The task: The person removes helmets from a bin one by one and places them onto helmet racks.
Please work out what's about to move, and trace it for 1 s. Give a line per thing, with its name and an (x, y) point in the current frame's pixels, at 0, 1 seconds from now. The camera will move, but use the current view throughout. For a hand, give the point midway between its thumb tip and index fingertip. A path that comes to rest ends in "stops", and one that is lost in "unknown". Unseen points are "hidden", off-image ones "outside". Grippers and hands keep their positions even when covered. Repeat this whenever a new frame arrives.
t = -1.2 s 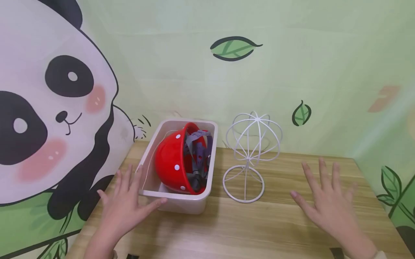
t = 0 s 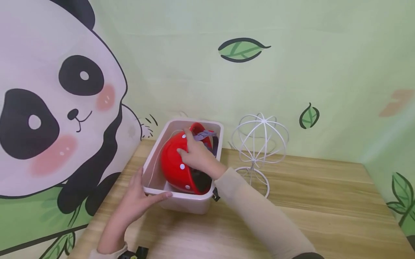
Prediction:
red hard hat: (184, 160) (182, 147)
right hand: (181, 140) (199, 121)

